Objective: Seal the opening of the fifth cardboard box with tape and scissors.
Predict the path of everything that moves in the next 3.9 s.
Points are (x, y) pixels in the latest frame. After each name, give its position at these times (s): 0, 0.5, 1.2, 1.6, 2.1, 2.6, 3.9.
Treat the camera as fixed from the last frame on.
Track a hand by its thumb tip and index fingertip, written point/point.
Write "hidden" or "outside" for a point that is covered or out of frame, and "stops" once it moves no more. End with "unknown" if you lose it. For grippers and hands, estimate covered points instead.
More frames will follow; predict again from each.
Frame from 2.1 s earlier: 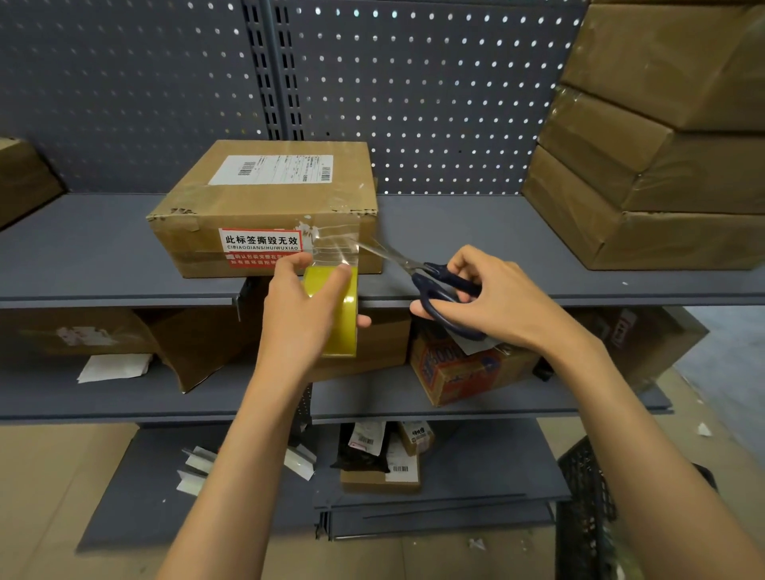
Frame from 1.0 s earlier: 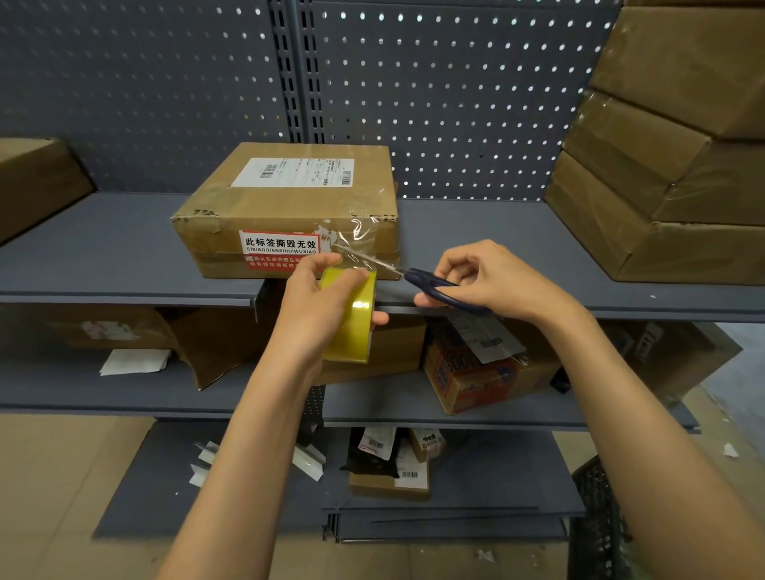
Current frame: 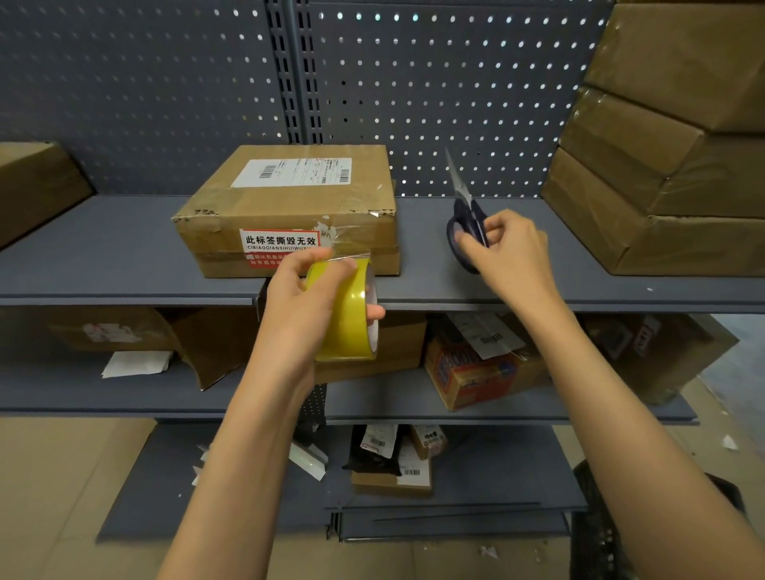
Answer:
yellow tape roll: (343, 309) (379, 302) (376, 312) (376, 316) (382, 315) (381, 289) (390, 289)
dark blue-handled scissors: (466, 215) (451, 263) hidden hidden (489, 268) stops
left hand: (351, 255)/(334, 241) (389, 252)/(376, 236) (390, 261)/(380, 247) (396, 269)/(385, 253) (406, 280)/(384, 240) (397, 255)/(390, 259) (400, 233)/(410, 241)
right hand: (458, 229)/(473, 235) (460, 252)/(465, 252) (379, 248)/(359, 223) (379, 259)/(372, 253) (385, 246)/(380, 259) (386, 191)/(382, 215) (363, 140)/(366, 156)

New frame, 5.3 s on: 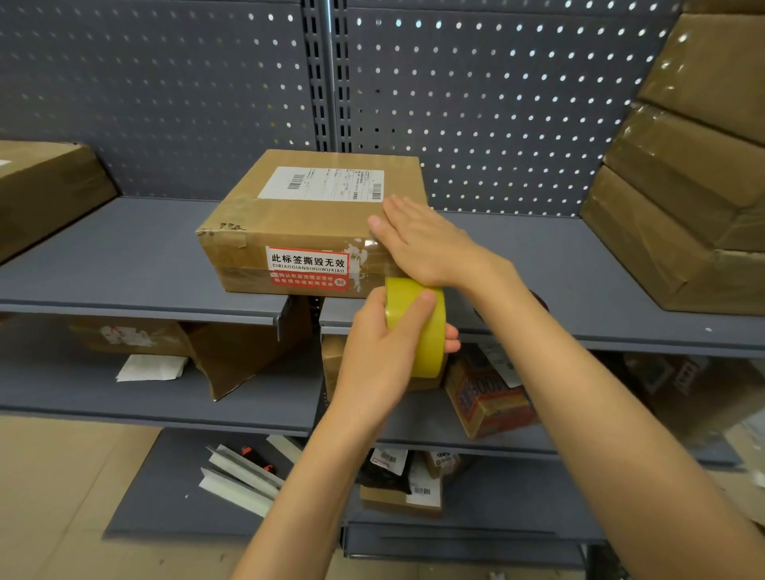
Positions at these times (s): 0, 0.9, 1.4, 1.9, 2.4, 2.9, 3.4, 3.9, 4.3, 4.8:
yellow tape roll: (416, 326) (410, 377) (406, 376) (405, 368) stops
dark blue-handled scissors: (538, 300) (538, 300) (538, 300) (538, 300) (538, 300) (494, 294) (500, 265) (534, 316) (540, 336) (547, 347)
left hand: (428, 288)/(431, 290) (424, 320)/(391, 300) (420, 323)/(395, 297) (419, 316)/(405, 296) (417, 318)/(398, 297) (413, 319)/(391, 297) (408, 315)/(390, 297) stops
right hand: (374, 221)/(389, 196) (375, 221)/(389, 196) (375, 220)/(388, 196) (374, 221)/(387, 196) (386, 204)/(386, 196) (488, 284)/(511, 290) (485, 274)/(499, 266) (496, 337)/(524, 312) (505, 353)/(519, 325) (514, 364)/(526, 336)

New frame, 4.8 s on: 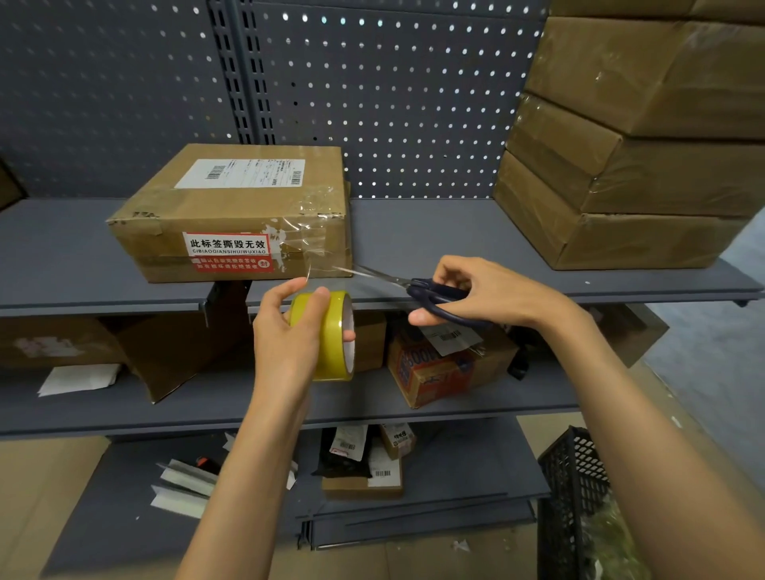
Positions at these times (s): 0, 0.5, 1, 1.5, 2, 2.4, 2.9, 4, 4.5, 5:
yellow tape roll: (323, 335) (322, 336) (323, 337) (302, 342) (278, 338) (278, 338) (265, 326) (48, 221) (69, 240) (45, 243)
dark blue-handled scissors: (423, 291) (389, 291) (394, 294) (368, 290) (409, 216) (410, 256) (403, 260) (434, 269) stops
left hand: (322, 285)/(306, 271) (325, 281)/(309, 270) (321, 286)/(305, 275) (296, 290)/(282, 282) (266, 284)/(257, 281) (272, 285)/(253, 274) (276, 287)/(251, 262) (54, 234)/(25, 203) (70, 249)/(56, 226) (121, 153)/(144, 151)
right hand: (412, 316)/(432, 297) (378, 310)/(402, 303) (388, 317)/(413, 306) (362, 314)/(390, 303) (398, 229)/(419, 241) (416, 266)/(428, 269) (417, 263)/(425, 258) (222, 158)/(244, 152) (180, 157)/(208, 150) (243, 132)/(261, 158)

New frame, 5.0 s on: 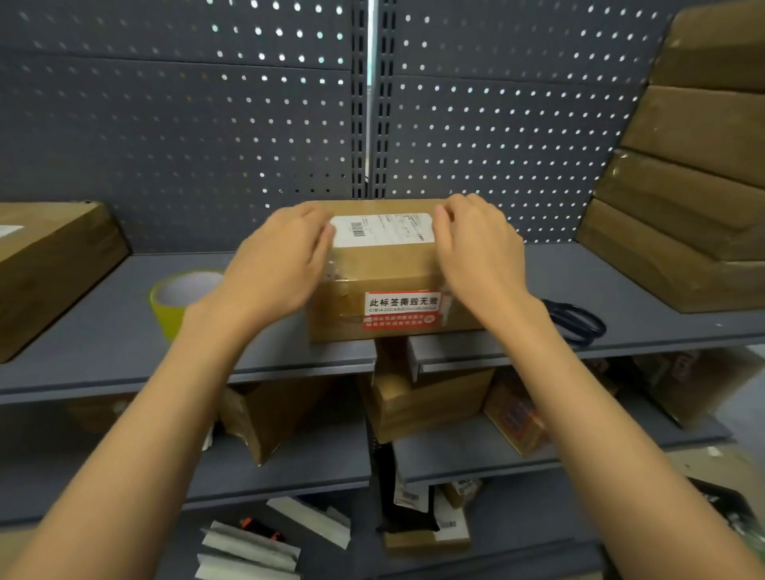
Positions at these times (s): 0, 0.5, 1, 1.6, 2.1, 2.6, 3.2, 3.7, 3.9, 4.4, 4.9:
left hand: (331, 221)/(331, 216) (491, 247)/(477, 249) (470, 269)/(459, 242) (489, 283)/(478, 236) (484, 304)/(477, 237) (492, 304)/(475, 237) (470, 296)/(483, 232) (489, 305)/(468, 228) (482, 297)/(466, 231) (504, 293)/(440, 229) (343, 250)/(322, 266)
right hand: (446, 199)/(445, 220) (501, 235)/(484, 252) (496, 262)/(480, 239) (488, 276)/(477, 237) (485, 317)/(479, 241) (485, 298)/(494, 232) (476, 293)/(513, 268) (502, 268)/(519, 214) (481, 276)/(478, 236) (503, 250)/(514, 224) (483, 256)/(479, 260)

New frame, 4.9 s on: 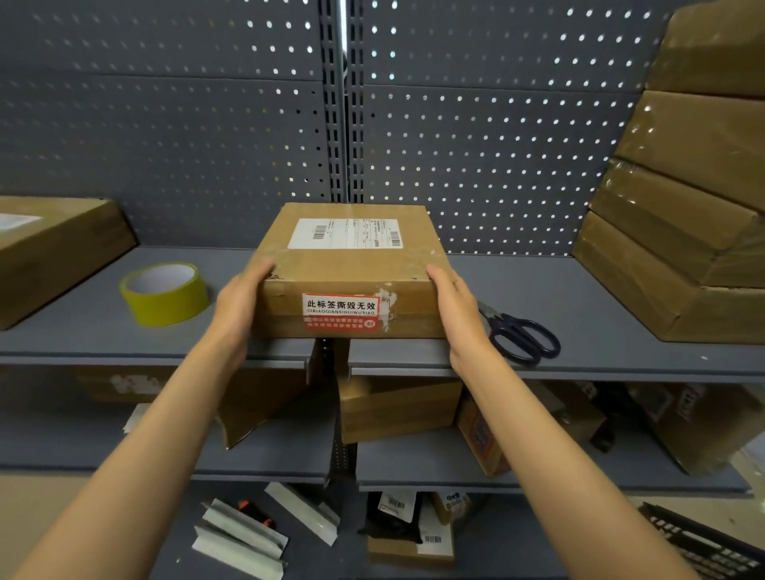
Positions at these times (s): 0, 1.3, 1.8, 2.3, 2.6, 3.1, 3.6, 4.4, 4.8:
cardboard box with red and white sticker: (349, 269) outside outside outside outside outside outside outside outside
left hand: (279, 251)/(276, 265) outside outside outside outside outside outside outside outside
right hand: (426, 265)/(436, 268) outside outside outside outside outside outside outside outside

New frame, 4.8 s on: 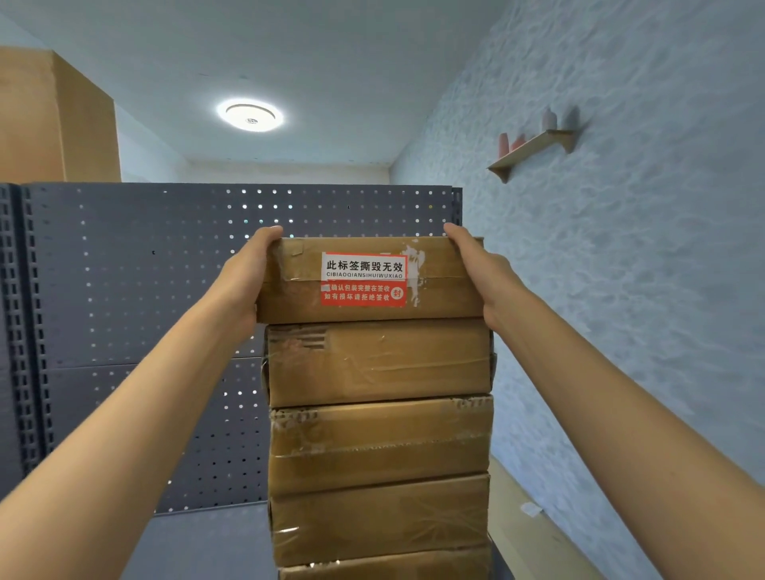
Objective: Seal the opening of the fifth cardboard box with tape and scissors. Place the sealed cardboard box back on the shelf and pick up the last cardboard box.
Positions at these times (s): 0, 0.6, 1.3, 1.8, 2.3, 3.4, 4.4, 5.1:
cardboard box with red and white sticker: (371, 280) (394, 268) stops
left hand: (282, 224)/(298, 248) (275, 208)/(248, 188) outside outside outside outside outside outside
right hand: (445, 222)/(444, 252) (420, 216)/(450, 181) (12, 314)/(69, 284) outside outside outside outside outside

